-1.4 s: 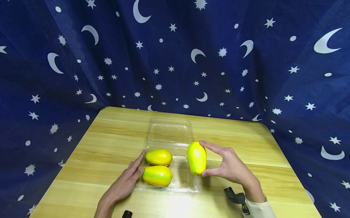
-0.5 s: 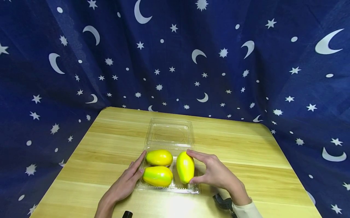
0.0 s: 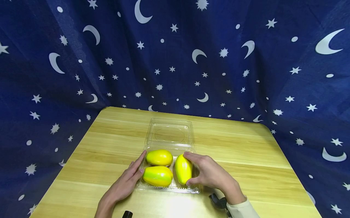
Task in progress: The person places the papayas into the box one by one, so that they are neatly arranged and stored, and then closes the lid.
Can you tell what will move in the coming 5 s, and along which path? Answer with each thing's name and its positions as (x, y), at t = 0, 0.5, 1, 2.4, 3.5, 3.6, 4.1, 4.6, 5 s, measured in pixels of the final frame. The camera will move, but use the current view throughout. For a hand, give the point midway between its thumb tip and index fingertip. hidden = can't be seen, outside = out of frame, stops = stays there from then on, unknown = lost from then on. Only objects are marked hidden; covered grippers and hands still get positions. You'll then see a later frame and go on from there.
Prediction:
left hand: (146, 161) (148, 161) (147, 159) (147, 126) (142, 115) (142, 116) (144, 124) (144, 127) (144, 139)
right hand: (188, 171) (188, 172) (197, 162) (202, 134) (212, 127) (212, 128) (216, 135) (217, 139) (213, 151)

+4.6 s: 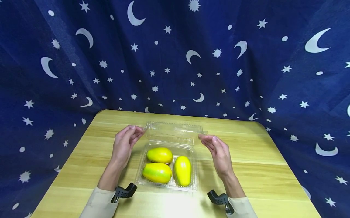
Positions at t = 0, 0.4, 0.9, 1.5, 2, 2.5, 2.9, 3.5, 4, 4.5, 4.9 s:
left hand: (140, 129) (141, 141) (142, 161) (143, 165) (146, 172) (150, 178) stops
right hand: (213, 139) (209, 150) (203, 166) (201, 169) (199, 175) (202, 183) stops

